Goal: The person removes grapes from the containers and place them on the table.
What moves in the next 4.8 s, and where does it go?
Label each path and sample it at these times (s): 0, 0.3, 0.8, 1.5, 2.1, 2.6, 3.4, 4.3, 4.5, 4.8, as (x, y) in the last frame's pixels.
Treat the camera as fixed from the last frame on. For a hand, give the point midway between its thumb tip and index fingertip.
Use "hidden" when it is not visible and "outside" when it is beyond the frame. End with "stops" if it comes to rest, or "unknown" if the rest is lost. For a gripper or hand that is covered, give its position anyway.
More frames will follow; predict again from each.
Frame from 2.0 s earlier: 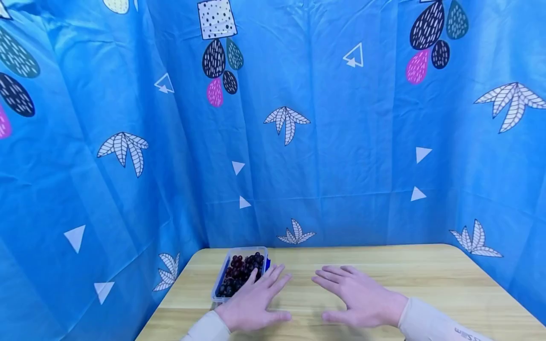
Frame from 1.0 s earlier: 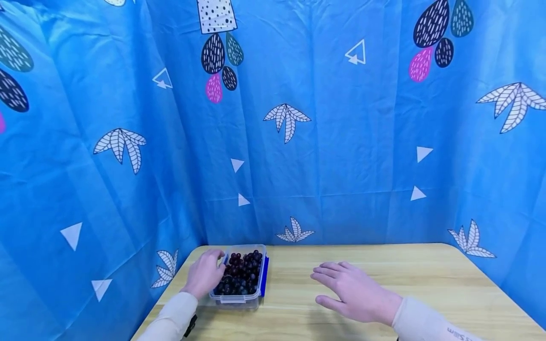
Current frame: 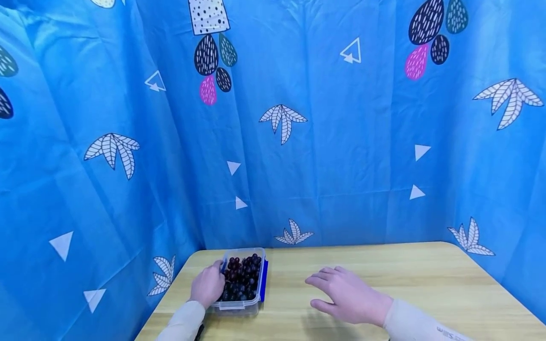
clear plastic container with blue clips: (240, 281) (240, 281) (240, 281) (242, 283) (253, 287) (263, 290) (279, 298) (284, 303) stops
small blue-black grape bunch: (238, 290) (238, 290) (238, 290) (240, 292) (251, 297) (263, 300) (280, 310) (284, 317) stops
large dark purple grape bunch: (252, 265) (252, 265) (252, 265) (253, 267) (262, 270) (273, 273) (290, 278) (296, 284) stops
left hand: (216, 270) (216, 269) (217, 268) (218, 270) (226, 274) (237, 276) (253, 283) (258, 284) stops
right hand: (304, 293) (290, 285) (262, 269) (256, 274) (264, 278) (276, 282) (293, 289) (300, 295) stops

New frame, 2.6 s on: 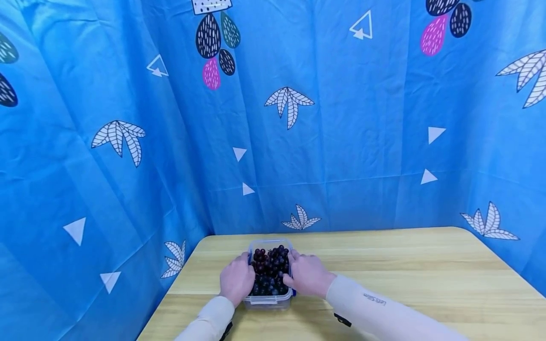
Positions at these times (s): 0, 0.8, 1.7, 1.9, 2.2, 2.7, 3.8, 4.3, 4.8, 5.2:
clear plastic container with blue clips: (270, 274) (285, 282) (290, 287) stops
small blue-black grape bunch: (269, 284) (284, 294) (288, 300) (288, 300) (289, 300) (293, 302) (293, 302) (296, 305) stops
large dark purple grape bunch: (278, 259) (295, 264) (301, 270) (301, 270) (303, 269) stops
left hand: (245, 260) (259, 267) stops
right hand: (283, 266) (298, 274) (305, 279) (306, 279) (306, 279) (299, 280) (271, 306) stops

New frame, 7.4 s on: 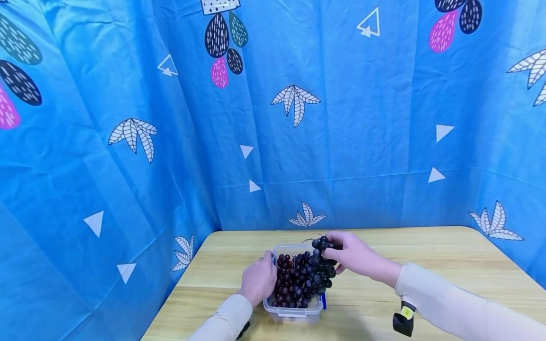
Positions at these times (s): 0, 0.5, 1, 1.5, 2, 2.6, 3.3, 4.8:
small blue-black grape bunch: (322, 266) (337, 270) (344, 282) (340, 281) (339, 278) (335, 276) stops
right hand: (319, 254) (332, 258) (340, 270) (340, 267) (337, 261) (332, 259) (327, 260) (329, 264)

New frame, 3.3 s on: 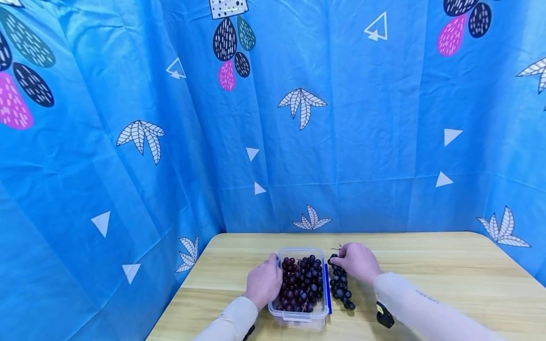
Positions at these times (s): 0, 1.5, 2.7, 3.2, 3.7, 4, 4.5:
right hand: (333, 264) (334, 267) (337, 274) (338, 275) (338, 273) (338, 269) (333, 263)

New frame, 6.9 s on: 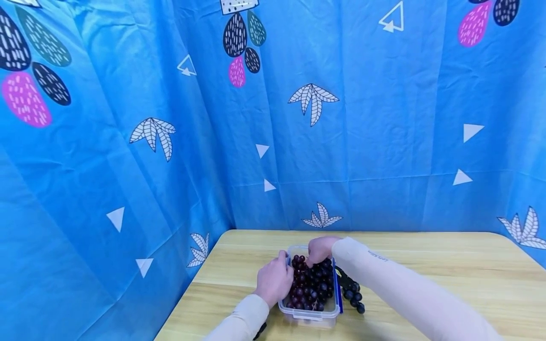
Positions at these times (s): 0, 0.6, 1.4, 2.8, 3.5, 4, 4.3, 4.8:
large dark purple grape bunch: (322, 281) (320, 281) (320, 281) (318, 280) (319, 279) (319, 278) (323, 273) (329, 268)
right hand: (308, 262) (307, 266) (306, 267) (302, 265) (303, 263) (304, 260) (308, 256) (314, 245)

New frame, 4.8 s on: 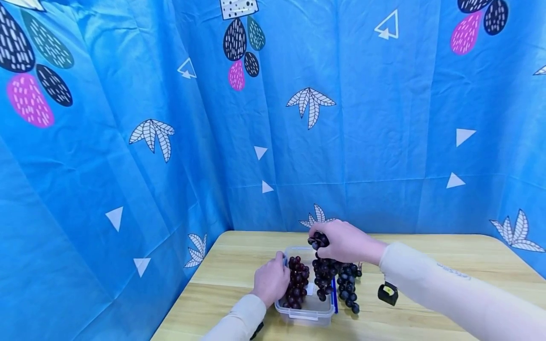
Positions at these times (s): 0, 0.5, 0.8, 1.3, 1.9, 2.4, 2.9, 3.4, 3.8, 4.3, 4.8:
large dark purple grape bunch: (324, 268) (338, 262) (356, 268) (383, 282) (394, 296) (388, 291) (385, 288) (383, 284) (382, 282) (377, 281) (376, 281)
right hand: (311, 246) (327, 240) (343, 244) (365, 262) (376, 273) (371, 267) (367, 264) (367, 258) (366, 256) (361, 257) (360, 256)

